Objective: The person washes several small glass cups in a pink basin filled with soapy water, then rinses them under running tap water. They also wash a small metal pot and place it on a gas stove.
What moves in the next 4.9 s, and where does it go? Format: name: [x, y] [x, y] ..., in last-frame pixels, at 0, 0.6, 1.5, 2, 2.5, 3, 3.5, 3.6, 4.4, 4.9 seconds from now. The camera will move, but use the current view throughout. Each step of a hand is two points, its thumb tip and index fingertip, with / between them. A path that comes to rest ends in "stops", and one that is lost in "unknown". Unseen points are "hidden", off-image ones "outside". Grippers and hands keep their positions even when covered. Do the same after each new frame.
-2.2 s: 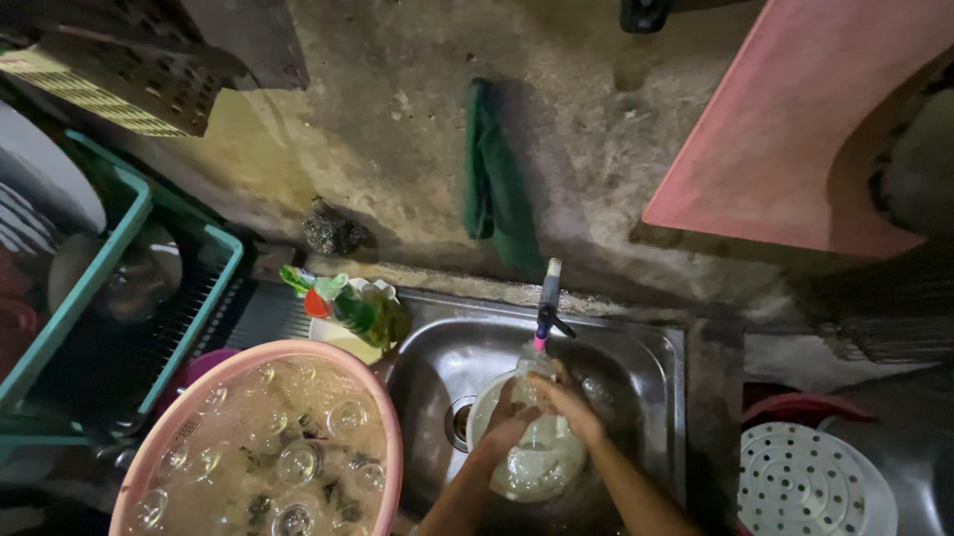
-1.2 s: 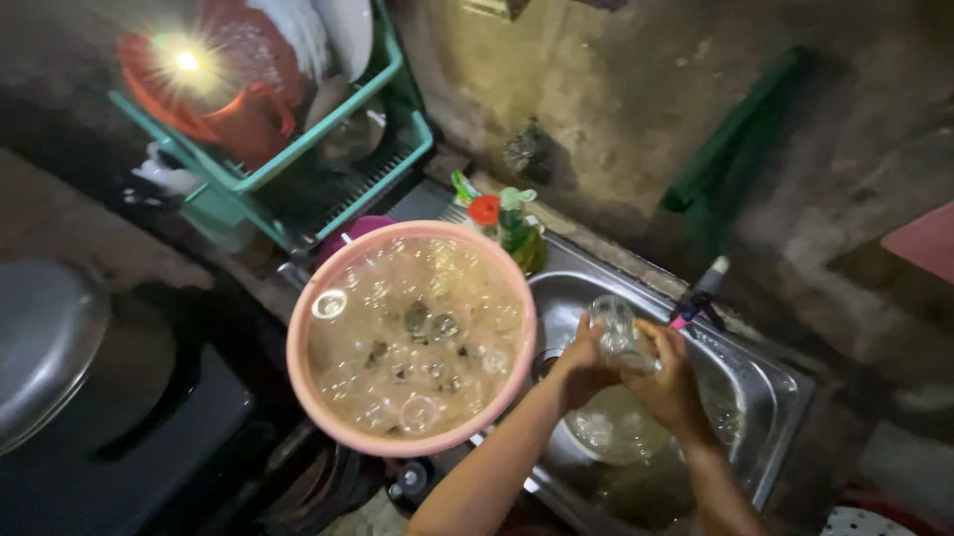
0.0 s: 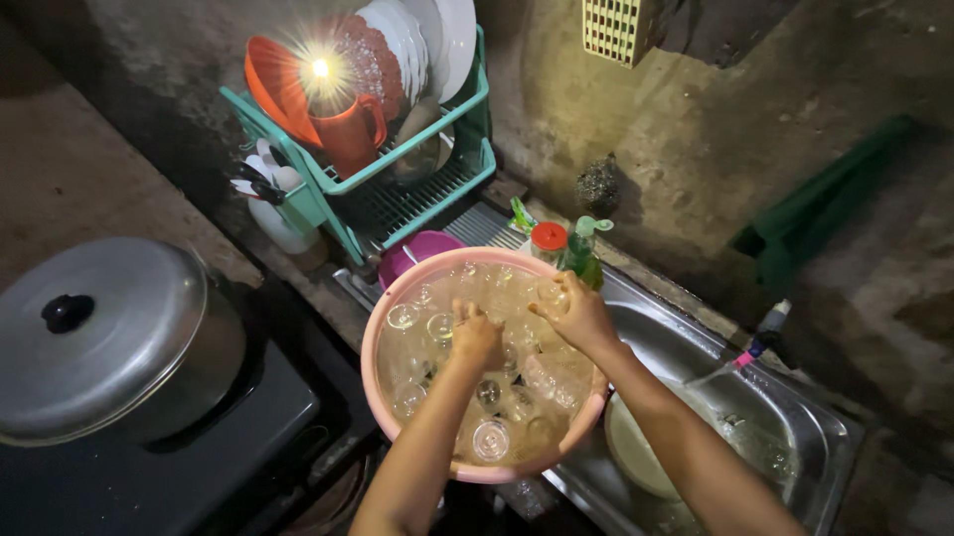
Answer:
clear plastic bottle: hidden hidden [690, 396] [684, 350] [677, 359] [687, 364] [663, 381] [660, 373] [613, 306] [530, 314]
left hand: [502, 355]/[498, 331] [497, 325]/[498, 317] [655, 431]/[643, 406] [675, 385]/[652, 354] [651, 338]/[661, 340] [684, 340]/[693, 327] [675, 344]/[677, 346] [676, 340]/[681, 348] [515, 328]/[498, 301] [496, 347]/[483, 296]
right hand: [531, 307]/[557, 281] [561, 320]/[578, 290] [671, 399]/[698, 400] [703, 332]/[694, 343] [679, 389]/[713, 340] [668, 382]/[701, 354] [682, 354]/[683, 355] [696, 354]/[681, 371] [607, 338]/[653, 275] [521, 345]/[553, 282]

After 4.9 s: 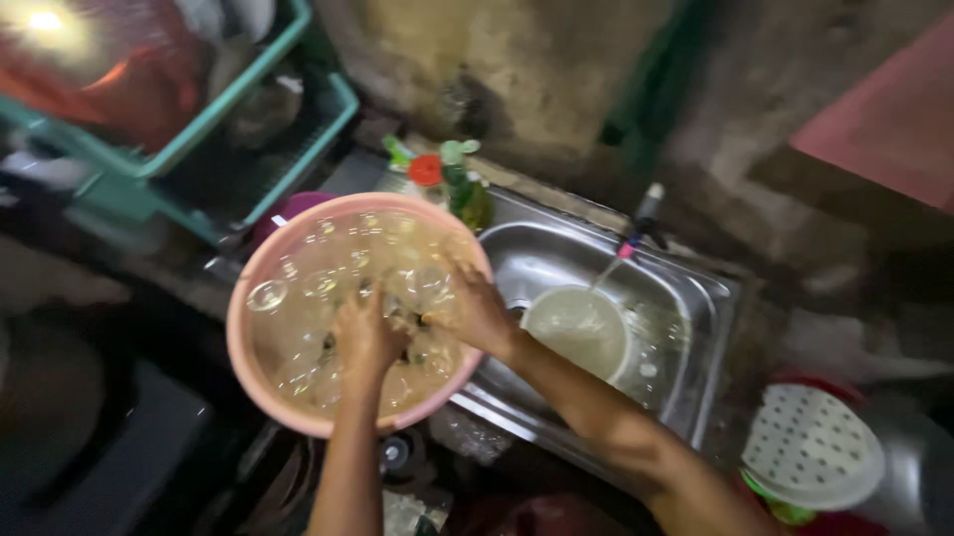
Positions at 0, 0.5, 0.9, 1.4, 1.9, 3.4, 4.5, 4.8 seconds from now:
clear plastic bottle: [644, 331] [662, 309] [673, 298] [602, 239] [635, 274] [613, 294] [426, 371] [419, 357]
left hand: [406, 327]/[380, 278] [465, 250]/[446, 212] [612, 286]/[611, 262] [593, 287]/[582, 276] [630, 270]/[603, 266] [593, 281]/[596, 287] [400, 343]/[393, 327] [408, 337]/[391, 323]
right hand: [425, 323]/[445, 249] [626, 318]/[647, 291] [665, 314]/[691, 292] [626, 265]/[621, 250] [631, 316]/[631, 299] [621, 313]/[648, 288] [445, 394]/[462, 346] [453, 379]/[444, 363]

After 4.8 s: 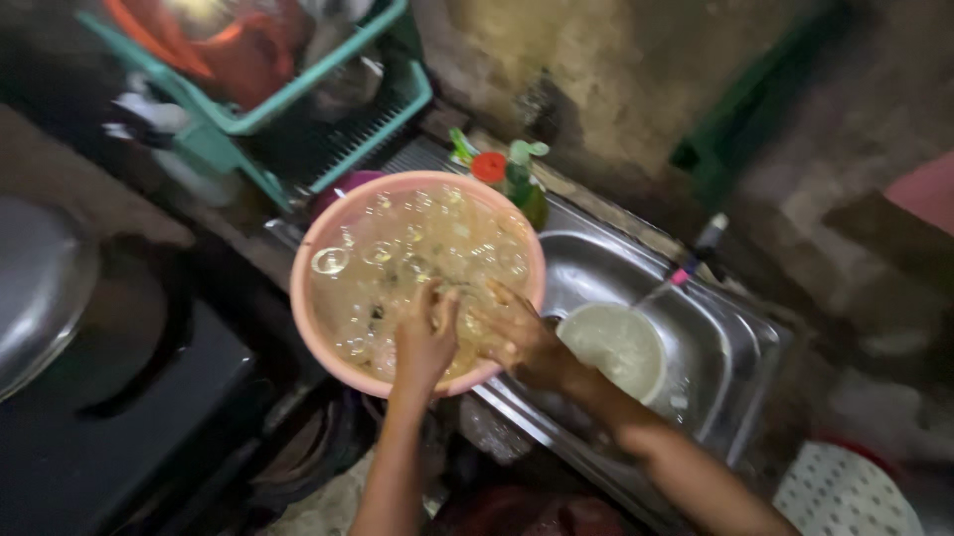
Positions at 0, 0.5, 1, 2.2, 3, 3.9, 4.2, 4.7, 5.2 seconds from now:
clear plastic bottle: hidden hidden hidden [666, 277] [646, 258] [665, 190] [605, 191] [561, 219] [555, 215]
left hand: [453, 294]/[438, 279] [608, 324]/[610, 307] [605, 345]/[603, 332] [680, 299]/[649, 260] [634, 247]/[640, 262] [598, 232]/[596, 205] [518, 244]/[523, 200] [518, 242]/[514, 213] [548, 318]/[549, 308]
right hand: [488, 343]/[483, 326] [601, 419]/[590, 382] [602, 421]/[592, 388] [667, 267]/[673, 248] [664, 273]/[668, 258] [660, 230]/[707, 172] [603, 222]/[641, 157] [562, 247]/[587, 206] [574, 246]/[604, 201]

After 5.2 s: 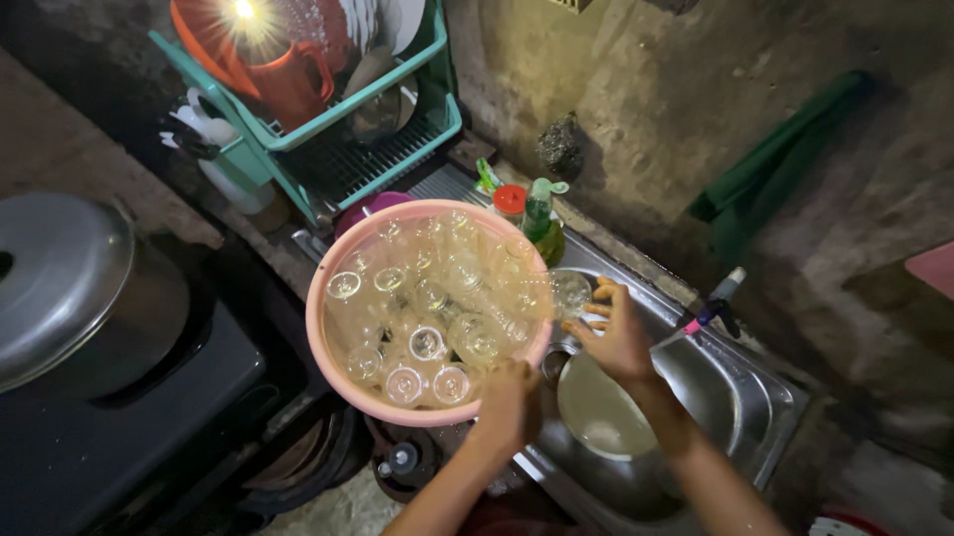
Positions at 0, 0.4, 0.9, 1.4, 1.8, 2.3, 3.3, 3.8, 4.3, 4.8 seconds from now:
clear plastic bottle: [549, 295] [560, 294] [575, 304] [550, 302] [553, 295] [559, 293] [546, 279] [526, 266] stops
left hand: [537, 395]/[539, 385] [554, 376]/[534, 358] [578, 376]/[538, 353] [522, 357]/[515, 347] [518, 366]/[519, 354] [537, 350]/[542, 341] [526, 371]/[542, 328] [430, 360]/[454, 317] [457, 363]/[445, 308] [497, 373]/[499, 307]
right hand: [566, 325]/[598, 283] [566, 337]/[583, 333] [571, 353]/[612, 313] [542, 323]/[572, 264] [541, 320]/[573, 266] [547, 315]/[578, 265] [545, 313]/[586, 254] [485, 368]/[488, 318] [475, 396]/[493, 339] [567, 397]/[587, 362]

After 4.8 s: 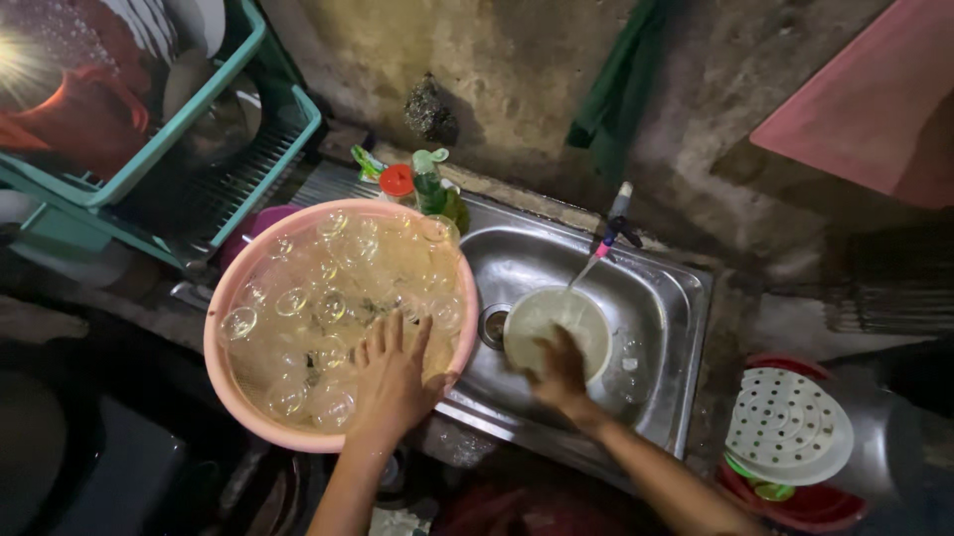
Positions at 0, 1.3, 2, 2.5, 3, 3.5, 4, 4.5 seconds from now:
clear plastic bottle: hidden [550, 247] [580, 294] [575, 293] [632, 290] [637, 210] [414, 237] [368, 265]
black tap handle: [623, 231] [623, 231] [623, 231] [625, 213] [658, 201] stops
left hand: [445, 376]/[427, 310] [553, 256]/[557, 264] [598, 302]/[575, 266] [594, 302]/[565, 267] [596, 255]/[618, 268] [582, 277]/[577, 271] [408, 327]/[378, 319] [421, 325]/[422, 322]
right hand: [524, 372]/[533, 332] [587, 254]/[579, 251] [637, 252]/[643, 238] [634, 226]/[632, 216] [662, 277]/[652, 242] [632, 229]/[666, 160] [406, 268]/[404, 189] [350, 306]/[355, 256]

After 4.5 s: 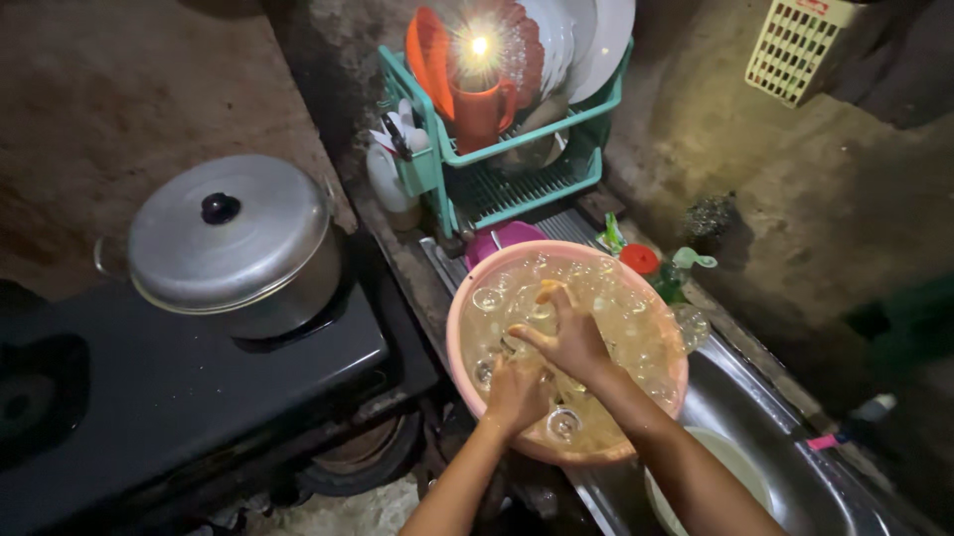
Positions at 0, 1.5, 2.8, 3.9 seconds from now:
pink plastic basin: [566, 351] [545, 355] [560, 373] hidden
left hand: [546, 382]/[549, 379] [444, 390]/[430, 374] outside outside
right hand: [515, 332]/[541, 296] [628, 470]/[643, 445] outside/[498, 526] outside

